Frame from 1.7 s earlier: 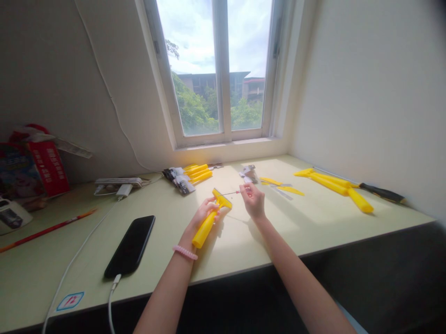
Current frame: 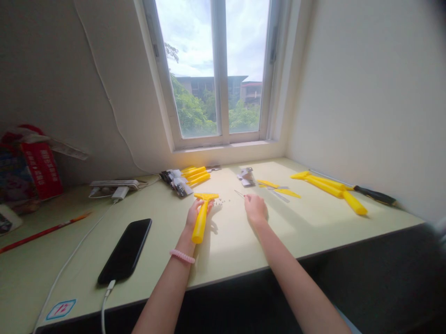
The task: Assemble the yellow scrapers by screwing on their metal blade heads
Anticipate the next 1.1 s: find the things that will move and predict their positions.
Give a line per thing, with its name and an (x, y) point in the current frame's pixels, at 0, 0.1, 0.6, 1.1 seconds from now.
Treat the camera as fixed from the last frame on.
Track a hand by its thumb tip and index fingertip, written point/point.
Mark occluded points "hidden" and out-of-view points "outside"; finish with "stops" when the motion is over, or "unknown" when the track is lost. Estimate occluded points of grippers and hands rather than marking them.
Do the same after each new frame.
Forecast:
right hand: (248, 198)/(245, 198) (246, 194)/(246, 195) (246, 179)/(242, 183) unknown

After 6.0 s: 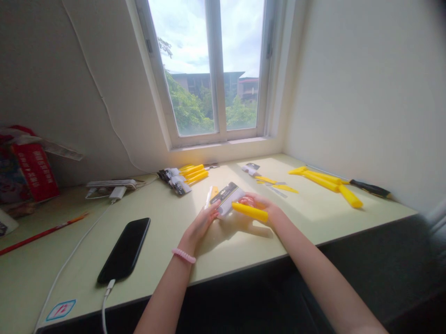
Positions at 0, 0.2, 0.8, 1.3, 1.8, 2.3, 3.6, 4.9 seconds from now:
yellow scraper with blade: (247, 211) (246, 213) (234, 200) (235, 198) (193, 187) (193, 181) (195, 186) (195, 186)
black and white blade sleeve: (227, 199) (225, 201) (206, 191) (208, 199) (182, 195) (177, 191) (178, 196) (178, 196)
yellow scraper handle: (317, 179) (317, 179) (317, 179) (317, 179) (317, 179) (317, 179) (250, 174) (209, 221)
left hand: (219, 201)/(224, 198) (221, 205)/(225, 200) (205, 198)/(199, 189) (207, 204)/(210, 197) (186, 199)/(183, 192) (179, 198)/(178, 192) (212, 189)/(213, 185) (212, 198)/(211, 198)
right hand: (238, 193)/(241, 199) (240, 190)/(234, 199) (244, 204)/(232, 187) (246, 192)/(236, 187) (255, 183)/(251, 179) (275, 182)/(268, 180) (259, 185)/(257, 181) (286, 198)/(284, 198)

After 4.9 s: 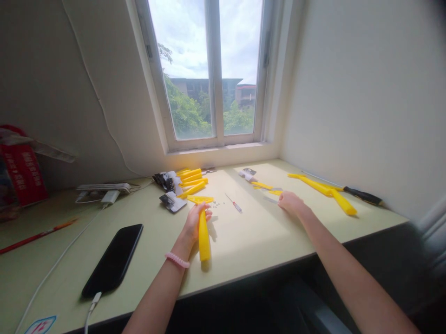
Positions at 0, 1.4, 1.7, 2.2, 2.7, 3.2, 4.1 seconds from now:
yellow scraper handle: (203, 228) (204, 232) (204, 232) (204, 233) (204, 233) (204, 232) (206, 238)
metal blade strip: (272, 199) (241, 190) (239, 191) (236, 195) (234, 196) (235, 196) (231, 196)
left hand: (207, 203)/(206, 203) (211, 206)/(211, 206) (212, 206)/(211, 206) (212, 206)/(211, 206) (212, 206)/(212, 206) (211, 206)/(213, 206) (219, 211)/(221, 213)
right hand: (282, 204)/(280, 204) (239, 186)/(238, 189) (238, 186)/(238, 191) (232, 190)/(235, 190) (230, 192)/(234, 193) (230, 193)/(235, 193) (229, 195)/(230, 190)

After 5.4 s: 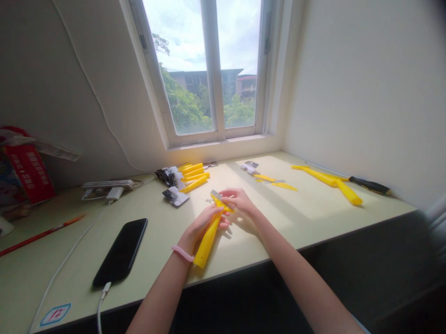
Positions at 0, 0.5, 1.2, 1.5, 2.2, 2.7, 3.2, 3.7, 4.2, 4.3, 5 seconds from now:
metal blade strip: (218, 197) (216, 199) (209, 197) (210, 197) (210, 200) (211, 199) (205, 197) (209, 197) (210, 198) (209, 198) (202, 196)
yellow clamp plate: (285, 186) (285, 186) (285, 186) (285, 186) (285, 186) (285, 186) (285, 186) (280, 186) (246, 181) (225, 181) (209, 197)
left hand: (228, 208)/(229, 208) (223, 200)/(224, 207) (206, 196)/(206, 201) (206, 195)/(207, 201) (199, 199)/(203, 203) (213, 197)/(213, 204) (204, 197)/(206, 202) (208, 199)/(210, 204) (209, 199)/(210, 204) (208, 199)/(210, 205) (211, 197)/(212, 201)
right hand: (221, 199)/(219, 193) (220, 202)/(216, 196) (219, 203)/(224, 208) (220, 203)/(226, 207) (222, 206)/(226, 209) (220, 204)/(223, 207) (243, 186)/(238, 184) (284, 187)/(283, 187) (247, 184)/(246, 178) (231, 185)/(230, 175) (213, 198)/(212, 196)

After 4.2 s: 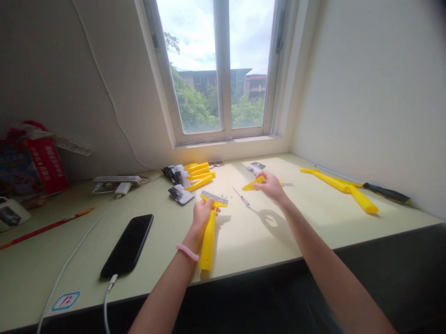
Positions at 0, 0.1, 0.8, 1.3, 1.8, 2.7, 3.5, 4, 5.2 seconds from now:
yellow clamp plate: (254, 183) (234, 181) (216, 196) (213, 198) (212, 199) (212, 200) (209, 202) (214, 199) (215, 200)
left hand: (214, 198)/(215, 204) (214, 198)/(215, 204) (216, 197)/(217, 201) (214, 200)/(217, 203) (212, 201)/(214, 203) (203, 193)/(207, 198) (201, 198)/(203, 198) (215, 194)/(218, 197) (220, 198)/(218, 202)
right hand: (253, 185)/(253, 180) (237, 186)/(237, 175) (219, 197)/(217, 196) (218, 199)/(218, 198) (217, 199)/(216, 201) (217, 201)/(218, 199) (215, 202)/(216, 198) (219, 199)/(226, 195) (219, 201)/(222, 200)

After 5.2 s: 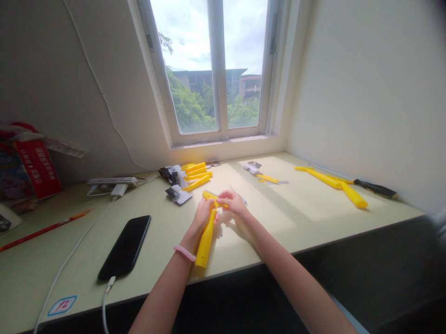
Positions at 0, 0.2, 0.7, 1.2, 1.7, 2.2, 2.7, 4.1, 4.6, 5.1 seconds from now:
yellow clamp plate: (213, 199) (212, 198) (207, 197) (210, 201) (223, 209) (226, 211) (216, 203) (209, 200) stops
left hand: (218, 197)/(216, 201) (219, 197)/(217, 201) (208, 195)/(207, 199) (211, 198)/(211, 202) (223, 207)/(224, 207) (227, 209)/(229, 207) (217, 201)/(218, 202) (214, 199)/(213, 202) stops
right hand: (216, 200)/(220, 199) (216, 201)/(219, 199) (232, 196)/(227, 198) (233, 195)/(229, 200) (227, 194)/(226, 195) (220, 206)/(219, 203) (221, 197)/(220, 196) (218, 205)/(218, 205) (221, 205)/(220, 201) (220, 205)/(222, 205)

